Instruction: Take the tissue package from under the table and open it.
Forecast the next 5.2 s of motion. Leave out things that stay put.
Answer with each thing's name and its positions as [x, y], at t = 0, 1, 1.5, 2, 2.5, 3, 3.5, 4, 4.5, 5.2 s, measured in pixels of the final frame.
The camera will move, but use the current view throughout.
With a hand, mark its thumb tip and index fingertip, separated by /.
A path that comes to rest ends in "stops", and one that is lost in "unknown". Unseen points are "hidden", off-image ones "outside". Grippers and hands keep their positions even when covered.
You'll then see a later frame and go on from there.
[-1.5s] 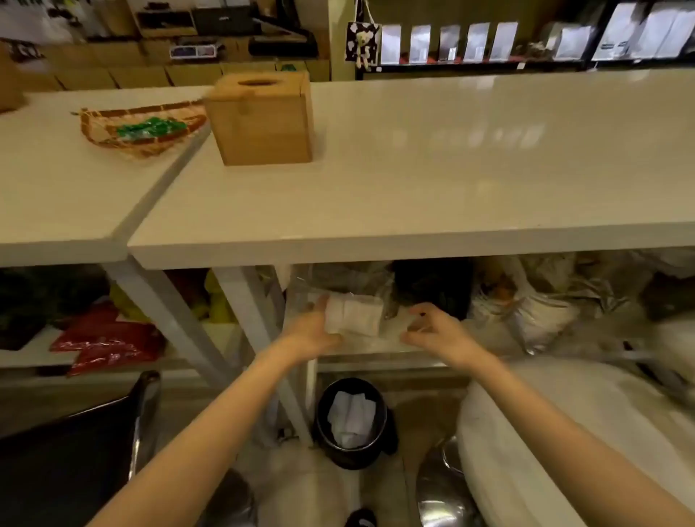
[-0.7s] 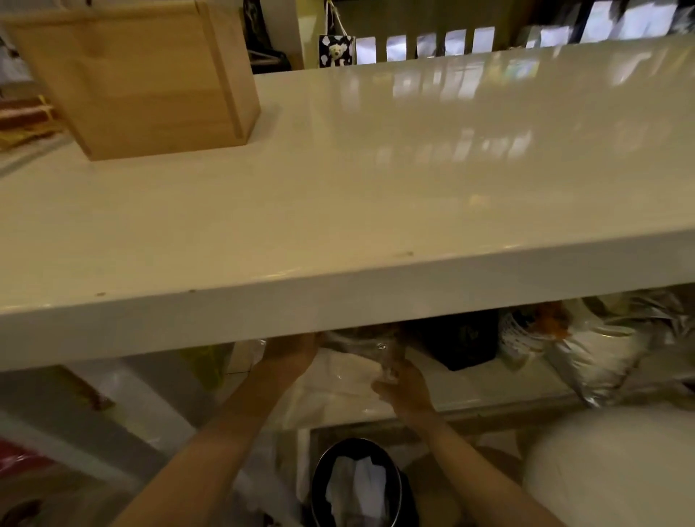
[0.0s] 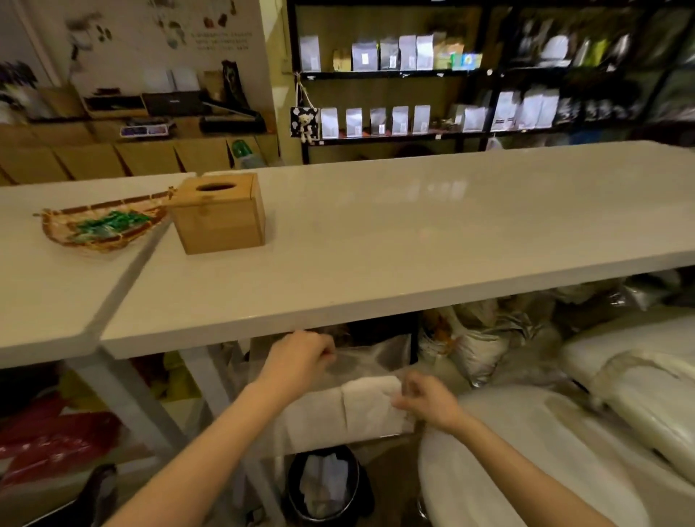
clear plastic wrapper: [331, 391] [351, 208] [339, 222] [342, 227] [343, 227] [331, 218] [319, 226] [323, 216] [320, 199] [344, 269]
white tissue stack: [315, 418] [339, 261] [336, 261] [339, 267] [341, 270] [337, 261] [339, 258] [339, 254] [335, 208] [335, 208]
white tissue stack: [375, 406] [400, 237] [387, 238] [390, 242] [390, 243] [389, 239] [388, 241] [391, 236] [374, 199] [374, 199]
left hand: [337, 349]/[337, 349] [354, 148]/[355, 151] [346, 177]/[345, 171] [374, 187]/[377, 207] [377, 207]/[380, 215] [344, 195]/[343, 189] [309, 166]/[322, 206] [304, 159]/[319, 208] [315, 175]/[326, 220] [357, 256]/[341, 233]
right hand: [390, 401]/[396, 392] [419, 211]/[420, 219] [399, 219]/[410, 223] [398, 217]/[401, 212] [402, 200]/[402, 199] [376, 192]/[375, 160] [328, 193]/[328, 196] [331, 182]/[329, 185] [366, 231]/[354, 233] [379, 239]/[383, 222]

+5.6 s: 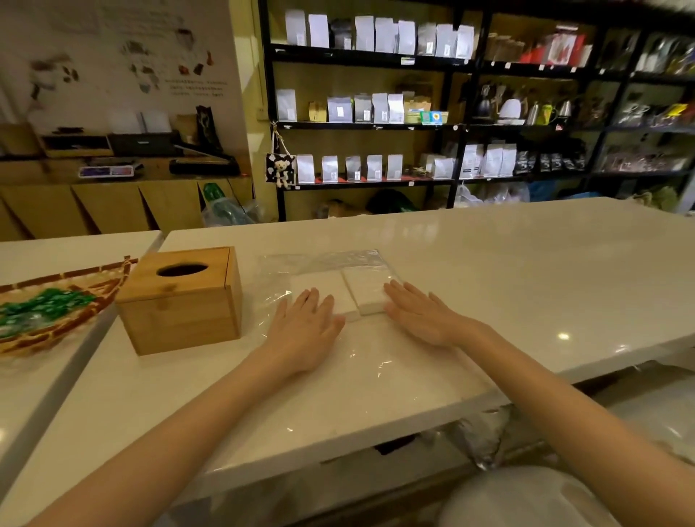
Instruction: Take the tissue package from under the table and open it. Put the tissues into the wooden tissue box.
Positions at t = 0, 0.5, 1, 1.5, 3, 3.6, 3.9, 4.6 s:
clear plastic wrapper: [358, 339] [353, 339] [332, 311] [332, 311] [332, 311] [366, 311] [380, 308] [363, 316]
wooden tissue box lid: [179, 273] [179, 273] [179, 273] [183, 272] [186, 228] stops
left hand: [340, 315]/[332, 292] [335, 301]/[332, 269] [192, 273]/[174, 247] [171, 296]/[156, 262] [190, 202]/[154, 168] [364, 369]/[371, 312] [388, 361]/[388, 313] [375, 298]/[382, 282]
right hand: [387, 305]/[386, 283] [378, 304]/[379, 270] [198, 295]/[209, 237] [195, 291]/[199, 252] [260, 235]/[262, 223] [331, 289]/[334, 265] [338, 274]/[335, 253] [372, 340]/[355, 303]

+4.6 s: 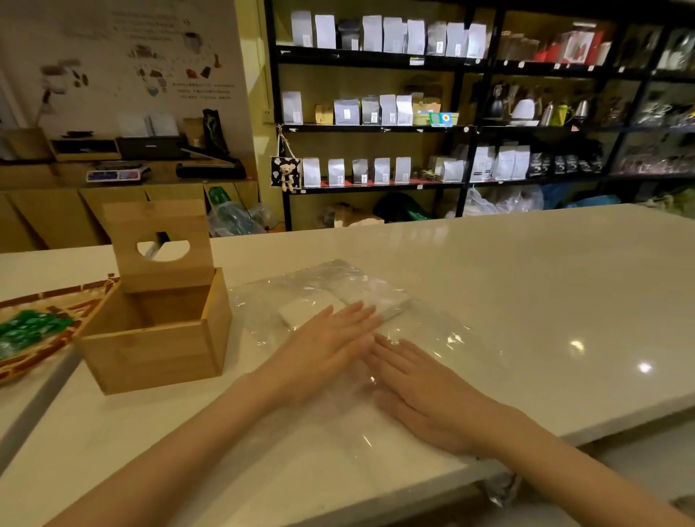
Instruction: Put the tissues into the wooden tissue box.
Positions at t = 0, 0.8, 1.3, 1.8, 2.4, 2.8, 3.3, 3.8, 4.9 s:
clear plastic wrapper: [358, 369] [337, 374] [353, 371] [344, 377] [325, 351] stops
white tissue stack: [309, 312] [355, 350] [430, 438] [505, 448] [326, 288] [224, 286] [167, 277] [158, 284] [160, 306]
left hand: [375, 336]/[385, 311] [299, 305]/[302, 290] [323, 313]/[321, 295] [325, 327]/[326, 301] [279, 260]/[343, 326] [210, 276]/[223, 282] [139, 268]/[142, 267] [126, 268]/[132, 273] [139, 285]/[130, 296]
right hand: [372, 385]/[354, 336] [368, 398]/[359, 351] [470, 501]/[439, 439] [543, 408]/[518, 376] [345, 274]/[335, 263] [272, 311]/[239, 280] [217, 236]/[193, 270] [194, 253]/[192, 261] [189, 278]/[189, 272]

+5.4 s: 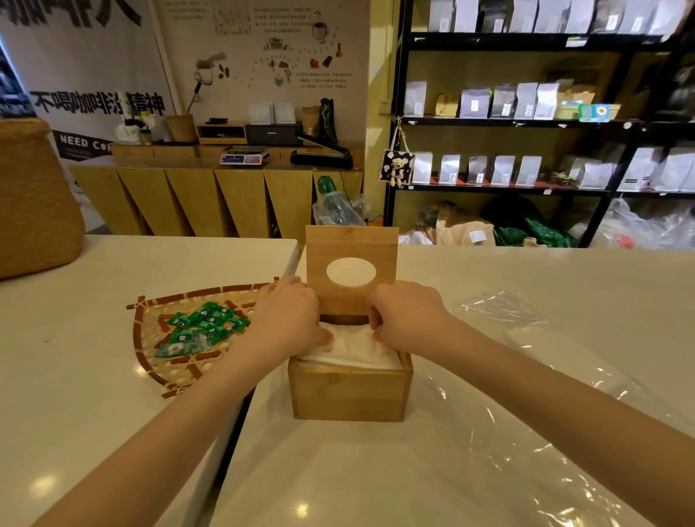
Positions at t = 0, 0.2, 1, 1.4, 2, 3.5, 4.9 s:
clear plastic wrapper: [516, 429] [516, 429] [516, 429] [516, 429] [516, 429] [503, 422] [513, 442]
white tissue stack: [570, 364] [570, 364] [570, 364] [570, 364] [570, 364] [586, 377] outside
left hand: [331, 328]/[311, 323] [329, 331]/[310, 316] [302, 352]/[319, 339] [294, 343]/[302, 330] [560, 379]/[528, 355] [527, 334]/[527, 306] [536, 358]/[539, 341]
right hand: [377, 319]/[370, 317] [379, 315]/[372, 316] [391, 354]/[373, 338] [386, 343]/[372, 338] [511, 348]/[495, 328] [598, 414]/[570, 356] outside

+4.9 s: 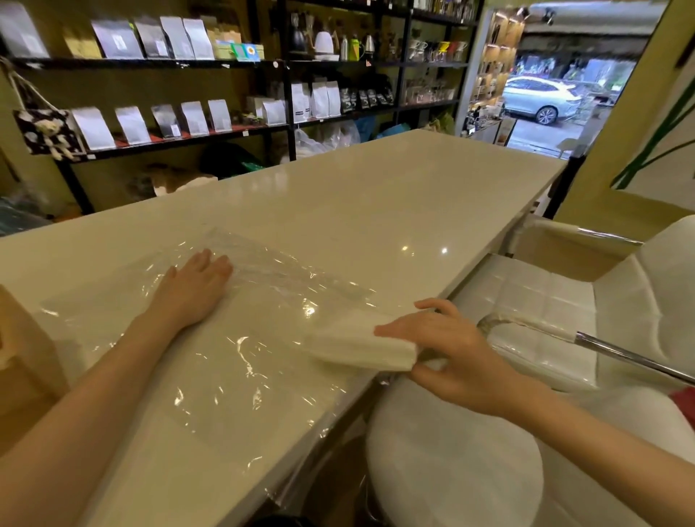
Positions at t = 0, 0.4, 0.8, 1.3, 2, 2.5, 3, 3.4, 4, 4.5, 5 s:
clear plastic wrapper: [239, 348] [241, 330] [204, 321] stops
white tissue stack: [361, 343] [387, 252] [246, 225] outside outside outside outside outside outside outside outside
left hand: [221, 272]/[226, 258] [234, 258]/[230, 264] [167, 193]/[256, 269] outside outside outside outside outside outside outside outside
right hand: [390, 355]/[372, 326] [414, 232]/[403, 222] [265, 205]/[258, 201] [21, 260]/outside outside outside outside outside outside [6, 359]/[0, 347] outside

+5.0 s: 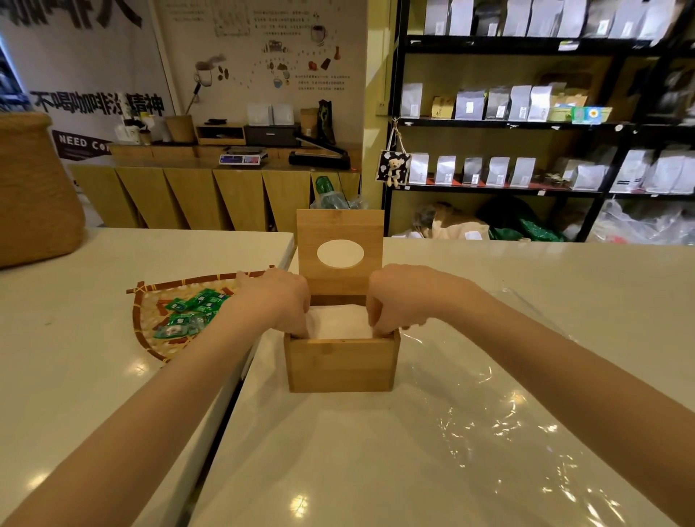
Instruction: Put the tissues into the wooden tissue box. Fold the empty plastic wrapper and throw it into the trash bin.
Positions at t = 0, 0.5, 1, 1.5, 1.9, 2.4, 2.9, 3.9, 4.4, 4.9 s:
clear plastic wrapper: [505, 397] [505, 397] [505, 397] [505, 397] [521, 428] [540, 406] [560, 419] [594, 285] [548, 320] [515, 323]
wooden tissue box lid: [340, 253] [341, 252] [341, 277] [346, 307] [352, 308] stops
left hand: [304, 330]/[302, 317] [323, 255]/[314, 188] [340, 284]/[317, 265] [358, 330]/[334, 294] [485, 427]/[445, 367] [476, 387]/[460, 336] [470, 366]/[458, 334] [498, 129]/[475, 150] [531, 246]/[507, 253] [474, 251]/[470, 250]
right hand: [372, 330]/[373, 324] [365, 256]/[364, 193] [365, 288]/[363, 273] [384, 340]/[368, 305] [552, 347]/[557, 323] [610, 373]/[622, 352] [643, 355]/[641, 344] [649, 266]/[639, 264] [589, 269]/[581, 267] [578, 292]/[553, 278]

